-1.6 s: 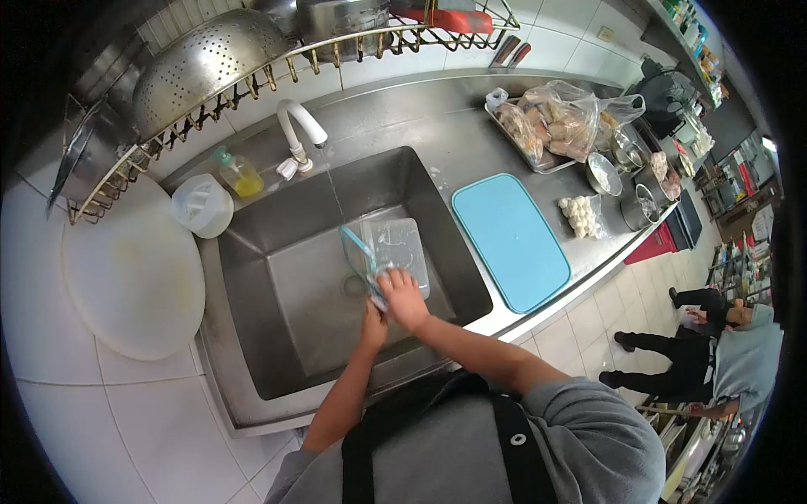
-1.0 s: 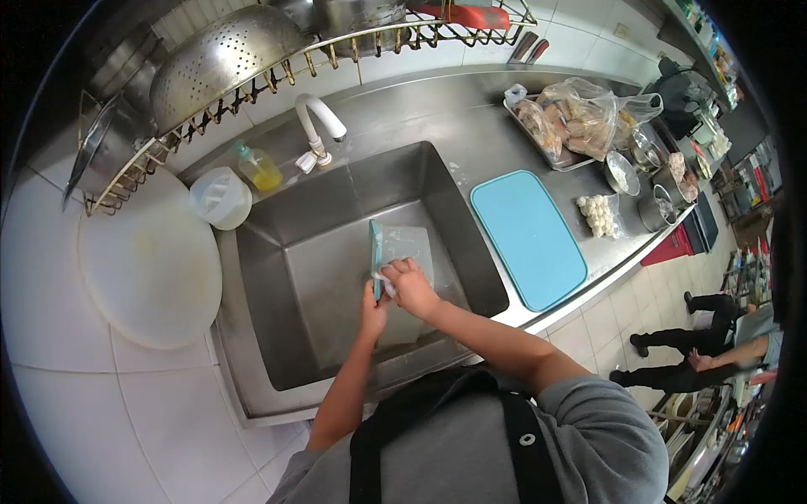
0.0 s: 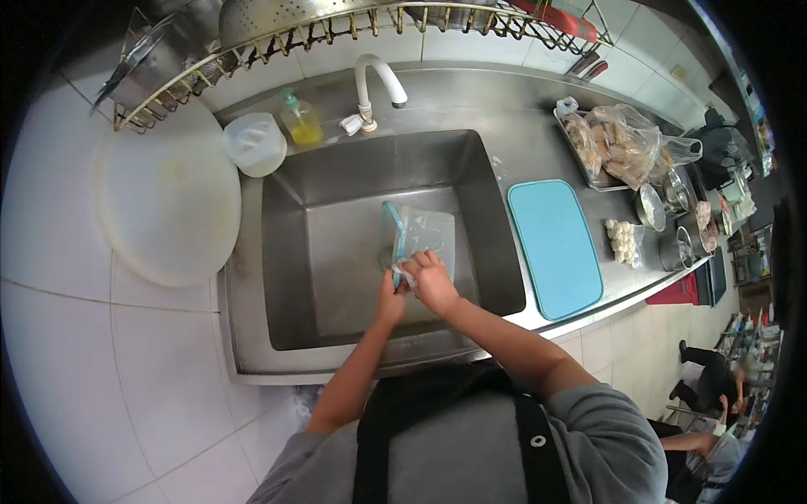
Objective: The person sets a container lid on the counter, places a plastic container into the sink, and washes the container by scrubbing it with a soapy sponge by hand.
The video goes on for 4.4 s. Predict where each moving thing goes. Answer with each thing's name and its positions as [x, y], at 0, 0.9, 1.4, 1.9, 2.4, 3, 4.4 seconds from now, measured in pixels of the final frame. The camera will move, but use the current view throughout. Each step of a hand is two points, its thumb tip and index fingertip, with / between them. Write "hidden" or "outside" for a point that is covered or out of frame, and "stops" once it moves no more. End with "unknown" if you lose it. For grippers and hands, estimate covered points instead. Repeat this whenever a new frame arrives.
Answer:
clear plastic container with blue handles: [422, 248] [420, 244] [423, 250] [425, 252] [426, 265] [424, 268] [429, 261]
soapy sponge: [406, 272] [397, 266] [404, 243] [401, 273] [424, 259] [439, 230] [426, 276]
left hand: [407, 276]/[401, 273] [405, 272]/[396, 272] [406, 281]/[397, 276] [404, 288]/[396, 284] [400, 296]/[393, 290] [384, 291]/[380, 296] [399, 279]/[392, 289]
right hand: [415, 279]/[402, 265] [405, 268]/[397, 258] [412, 255]/[404, 236] [411, 280]/[403, 267] [428, 275]/[418, 261] [443, 239]/[438, 222] [430, 288]/[423, 274]

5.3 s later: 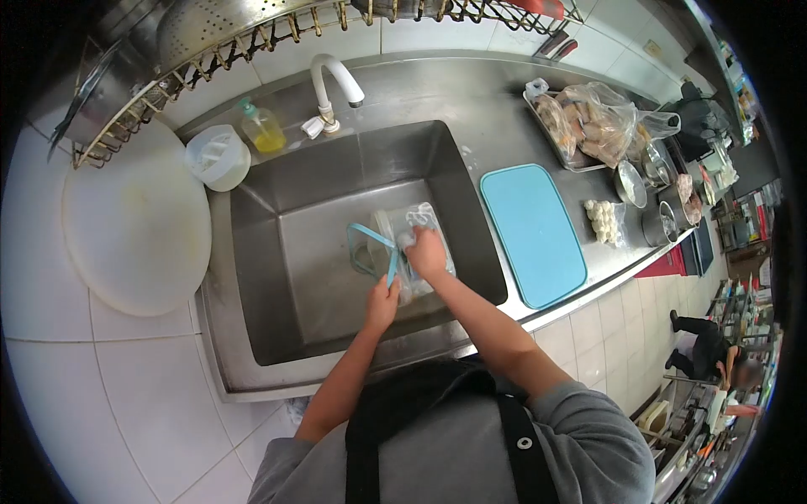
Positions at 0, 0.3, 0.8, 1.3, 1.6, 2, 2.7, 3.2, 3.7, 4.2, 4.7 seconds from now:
clear plastic container with blue handles: [415, 252] [413, 253] [415, 251] [412, 253] [414, 259] [417, 260] [425, 266] [423, 267] [423, 265] [426, 265] [421, 261]
soapy sponge: [407, 239] [421, 287] [410, 256] [409, 239] [387, 223] [389, 227] [407, 259] [412, 269] [427, 251] [442, 222] [433, 220]
left hand: [397, 278]/[393, 283] [395, 276]/[393, 282] [398, 282]/[394, 288] [397, 279]/[394, 286] [398, 284]/[394, 291] [403, 288]/[400, 296] [408, 294]/[403, 297] [422, 301]/[404, 296] [410, 294]/[397, 293] [409, 292]/[397, 293] [401, 287]/[390, 288]
right hand: [410, 248]/[413, 233] [425, 289]/[423, 274] [416, 264]/[412, 248] [413, 244]/[407, 232] [395, 228]/[388, 217] [396, 233]/[391, 219] [409, 260]/[404, 247] [416, 270]/[411, 257] [437, 261]/[430, 243] [446, 229]/[443, 216] [439, 237]/[437, 220]

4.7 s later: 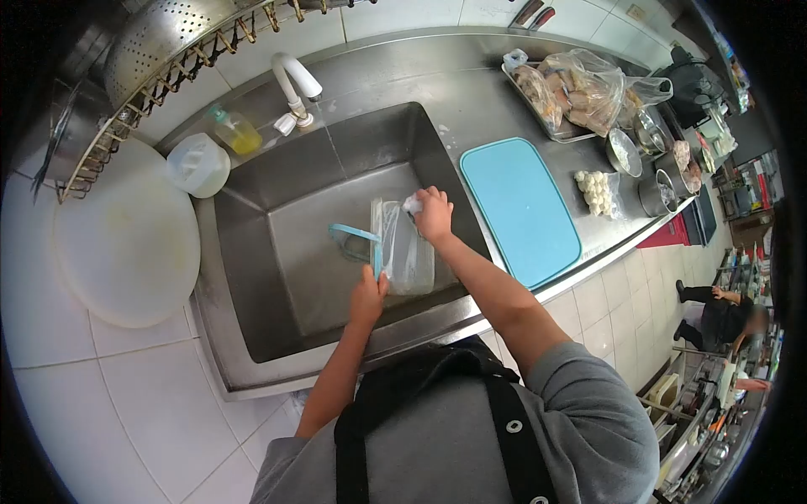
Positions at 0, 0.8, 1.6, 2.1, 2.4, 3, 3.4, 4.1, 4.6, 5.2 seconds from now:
clear plastic container with blue handles: [402, 247] [403, 246] [393, 241] [402, 213] [379, 235] [368, 254] [399, 253] [531, 227] [532, 196] [520, 200]
blue container lid: [520, 210] [520, 210] [520, 210] [520, 210] [520, 210] [508, 209] [579, 244] [596, 250] stops
soapy sponge: [412, 204] [425, 215] [433, 232] [423, 187] [474, 226] [495, 258] [594, 301] [558, 234] [563, 179] [545, 140]
left hand: [384, 275]/[373, 276] [385, 272]/[374, 273] [377, 228]/[374, 224] [396, 192]/[394, 193] [367, 213]/[369, 218] [351, 237]/[350, 250] [386, 214]/[368, 228] [589, 168]/[561, 161] [479, 213]/[464, 208] [469, 211]/[458, 204]
right hand: [420, 221]/[416, 204] [430, 225]/[431, 210] [427, 211]/[424, 211] [431, 197]/[431, 162] [482, 231]/[484, 213] [503, 258]/[507, 247] [597, 294]/[597, 285] [558, 237]/[563, 219] [562, 183]/[568, 165] [547, 150]/[545, 136]

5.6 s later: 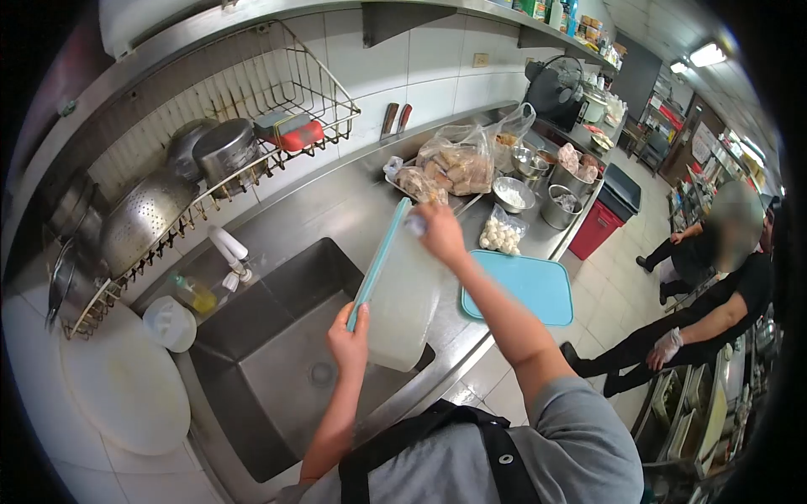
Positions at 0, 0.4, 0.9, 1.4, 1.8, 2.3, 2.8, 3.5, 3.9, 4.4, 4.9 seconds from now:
soapy sponge: [415, 223] [379, 268] [377, 285] [392, 245] [391, 267] [391, 257] [379, 286] [402, 217] [404, 209] [385, 280] [401, 191]
right hand: [419, 232]/[415, 219] [383, 272]/[375, 257] [385, 277]/[375, 264] [397, 249]/[389, 237] [395, 271]/[385, 257] [393, 263]/[386, 249] [386, 292]/[375, 281] [409, 224]/[402, 209] [412, 218]/[405, 200] [391, 278]/[381, 266] [404, 199]/[400, 191]

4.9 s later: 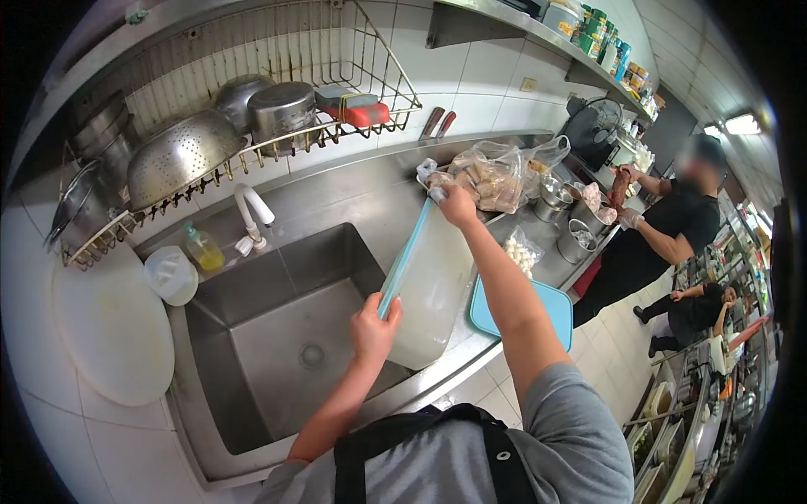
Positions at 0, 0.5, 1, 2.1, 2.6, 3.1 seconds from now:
soapy sponge: [438, 193] [428, 215] [421, 265] [415, 278] [432, 300] [455, 302]
left hand: [398, 299]/[388, 302] [400, 296]/[390, 298] [403, 296]/[397, 275] stops
right hand: [439, 201]/[437, 193] [435, 222]/[431, 208] [426, 268]/[419, 254] [423, 283]/[416, 267] [435, 294]/[436, 281] [451, 305]/[453, 293]

